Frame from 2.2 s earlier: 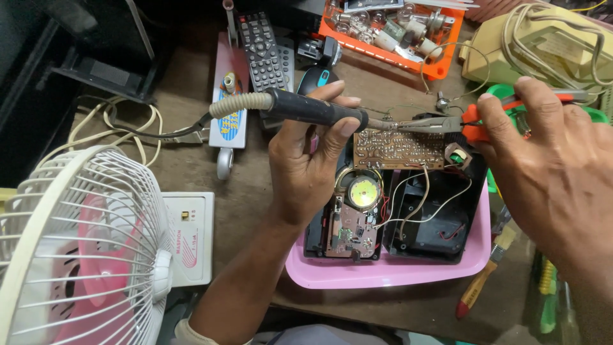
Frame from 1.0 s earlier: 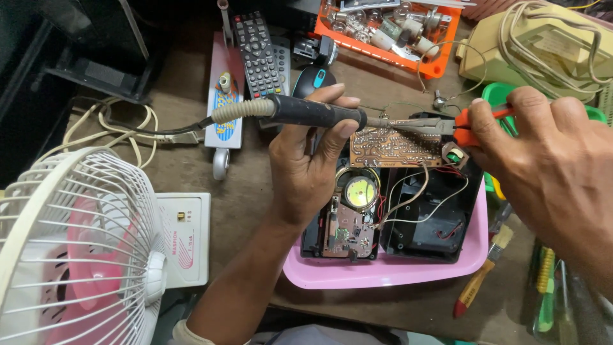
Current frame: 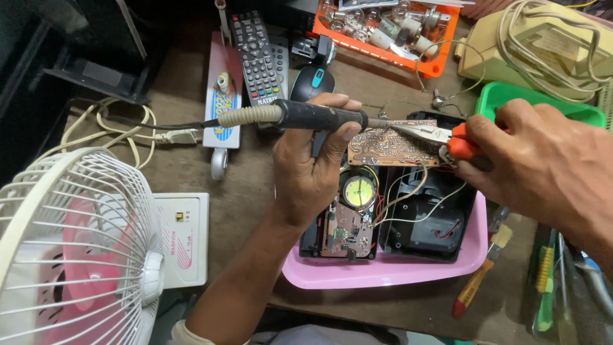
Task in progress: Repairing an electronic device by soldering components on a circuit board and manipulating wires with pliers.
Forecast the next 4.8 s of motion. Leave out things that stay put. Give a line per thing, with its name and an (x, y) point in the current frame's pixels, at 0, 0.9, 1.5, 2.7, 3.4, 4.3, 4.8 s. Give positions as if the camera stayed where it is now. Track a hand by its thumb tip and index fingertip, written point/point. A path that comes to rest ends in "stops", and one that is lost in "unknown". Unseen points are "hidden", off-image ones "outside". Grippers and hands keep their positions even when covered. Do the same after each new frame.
soldering iron with black handle: (318, 117) (317, 117) (306, 114) (278, 114) (269, 120) (271, 116) (259, 108)
orange-handled needle-nose pliers: (462, 142) (461, 151) (493, 137) (510, 112) (498, 95) (488, 140) (497, 142)
left hand: (350, 127)/(345, 103) (351, 126)/(345, 102) (341, 125)/(335, 96) (319, 122)/(308, 96) (306, 124)/(296, 91) (305, 121)/(298, 97) (288, 115)/(292, 102)
right hand: (457, 156)/(484, 136) (453, 162)/(454, 153) (488, 166)/(482, 159) (520, 137)/(533, 88) (497, 106)/(514, 71) (502, 154)/(472, 132) (509, 157)/(480, 131)

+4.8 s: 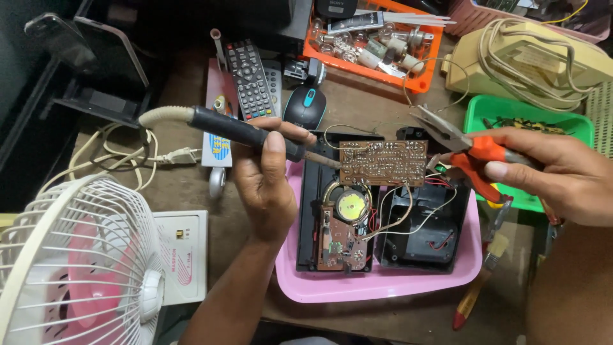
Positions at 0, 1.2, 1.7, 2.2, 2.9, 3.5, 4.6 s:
soldering iron with black handle: (245, 133) (220, 144) (228, 136) (247, 141) (246, 140) (251, 140) (263, 154)
orange-handled needle-nose pliers: (479, 155) (451, 131) (497, 107) (509, 108) (481, 128) (472, 144) (465, 152)
left hand: (272, 139)/(277, 127) (253, 145)/(252, 118) (243, 134)/(276, 123) (288, 135)/(292, 119) (290, 136)/(278, 113) (293, 138)/(282, 117) (308, 147)/(292, 125)
right hand: (490, 169)/(463, 145) (457, 154)/(437, 119) (492, 121)/(475, 99) (514, 110)/(478, 109) (490, 141)/(461, 128) (466, 162)/(459, 128) (456, 167)/(452, 135)

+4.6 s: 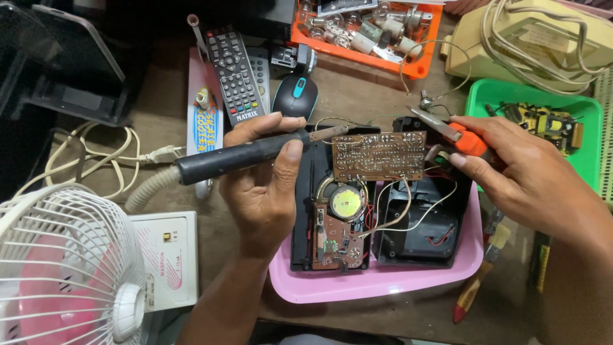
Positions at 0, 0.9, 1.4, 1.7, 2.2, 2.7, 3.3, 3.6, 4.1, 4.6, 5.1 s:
soldering iron with black handle: (245, 155) (258, 162) (261, 163) (261, 163) (261, 163) (261, 163) (259, 164) (260, 164) (264, 165) (268, 164) (274, 166)
orange-handled needle-nose pliers: (466, 143) (459, 141) (442, 121) (433, 115) (427, 114) (426, 113) (435, 123) (434, 125) (436, 128) (437, 129) (439, 132)
thin looped wire: (333, 118) (333, 118) (333, 118) (333, 118) (333, 118) (335, 112) (341, 108) (341, 109) (344, 107) stops
left hand: (295, 145)/(276, 121) (308, 154)/(296, 129) (309, 156)/(297, 130) (311, 154)/(298, 130) (311, 155)/(297, 132) (310, 154)/(296, 131) (307, 154)/(292, 130) (308, 155)/(293, 130) (310, 154)/(297, 129) (315, 154)/(302, 130) (321, 157)/(307, 133)
right hand: (457, 159)/(452, 125) (456, 163)/(457, 114) (461, 119)/(442, 91) (440, 121)/(428, 84) (444, 104)/(417, 85) (440, 103)/(419, 83) (466, 127)/(433, 92) (464, 133)/(437, 106) (455, 140)/(446, 114) (457, 140)/(455, 122) (449, 143)/(464, 135)

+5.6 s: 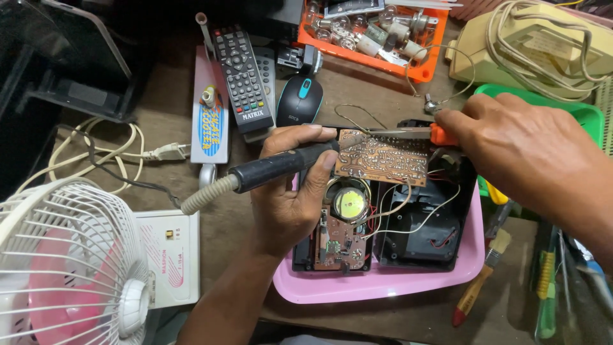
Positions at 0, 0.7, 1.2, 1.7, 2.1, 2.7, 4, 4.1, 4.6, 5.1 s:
soldering iron with black handle: (284, 165) (285, 166) (291, 173) (293, 176) (295, 177) (293, 174) (290, 175) (291, 173) (280, 170) (279, 166)
orange-handled needle-nose pliers: (442, 134) (437, 144) (440, 145) (442, 143) (442, 143) (440, 144) (443, 136) (443, 135) (505, 86) (590, 98)
left hand: (330, 156)/(320, 133) (331, 156)/(320, 135) (340, 162)/(327, 138) (340, 162)/(330, 140) (341, 163)/(332, 143) (338, 161)/(330, 139) (336, 162)/(326, 139) (336, 161)/(327, 139) (325, 156)/(315, 136) (325, 155)/(314, 135)
right hand: (473, 146)/(461, 130) (454, 146)/(461, 137) (445, 161)/(465, 154) (452, 161)/(461, 150) (448, 161)/(456, 155) (443, 163)/(461, 149) (472, 145)/(463, 126) (475, 141)/(478, 138) (517, 106)/(495, 94) (589, 134)/(576, 65)

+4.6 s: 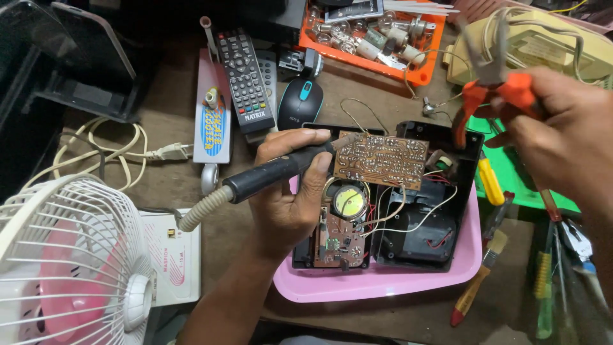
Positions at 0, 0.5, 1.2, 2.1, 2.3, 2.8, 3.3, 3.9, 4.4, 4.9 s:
soldering iron with black handle: (280, 170) (279, 166) (281, 167) (281, 168) (281, 169) (289, 173) (291, 176) (289, 176) (289, 177) (297, 183)
orange-handled needle-nose pliers: (498, 90) (578, 102) (438, 132) (435, 136) (436, 139) (435, 151) stops
left hand: (324, 156)/(314, 137) (323, 155)/(313, 135) (326, 157)/(316, 136) (326, 158)/(317, 138) (327, 159)/(318, 139) (332, 161)/(322, 141) (334, 162)/(322, 147) (330, 162)/(320, 154) (332, 163)/(321, 154) (338, 165)/(326, 156)
right hand: (510, 110)/(489, 98) (577, 136)/(565, 70) (465, 149)/(435, 116) (465, 143)/(435, 108) (463, 138)/(457, 109) (461, 150)/(465, 154) (456, 154)/(460, 158) (451, 155)/(458, 155) (452, 153)/(459, 157) (455, 168)/(459, 158)

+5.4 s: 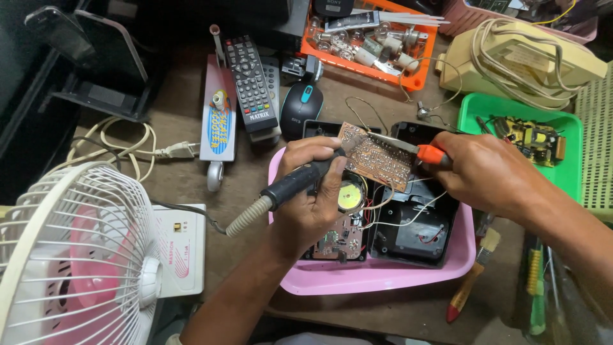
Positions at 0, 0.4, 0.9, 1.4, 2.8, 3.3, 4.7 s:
soldering iron with black handle: (302, 179) (302, 177) (300, 176) (298, 177) (298, 171) (279, 146) (151, 63)
orange-handled needle-nose pliers: (430, 154) (430, 153) (428, 152) (427, 150) (442, 153) (448, 164) (468, 171)
thin looped wire: (361, 100) (361, 98) (359, 102) (357, 103) (363, 102) (372, 111) (389, 115)
left hand: (340, 162)/(330, 153) (341, 161)/(330, 152) (339, 161)/(328, 151) (336, 162)/(325, 152) (338, 159)/(326, 147) (322, 141)/(317, 129) (192, 74)/(172, 56)
right hand: (432, 167)/(447, 168) (450, 168)/(453, 157) (452, 153)/(443, 116) (460, 150)/(452, 148) (440, 169)/(460, 167) (449, 174)/(461, 179) (464, 182)/(471, 179)

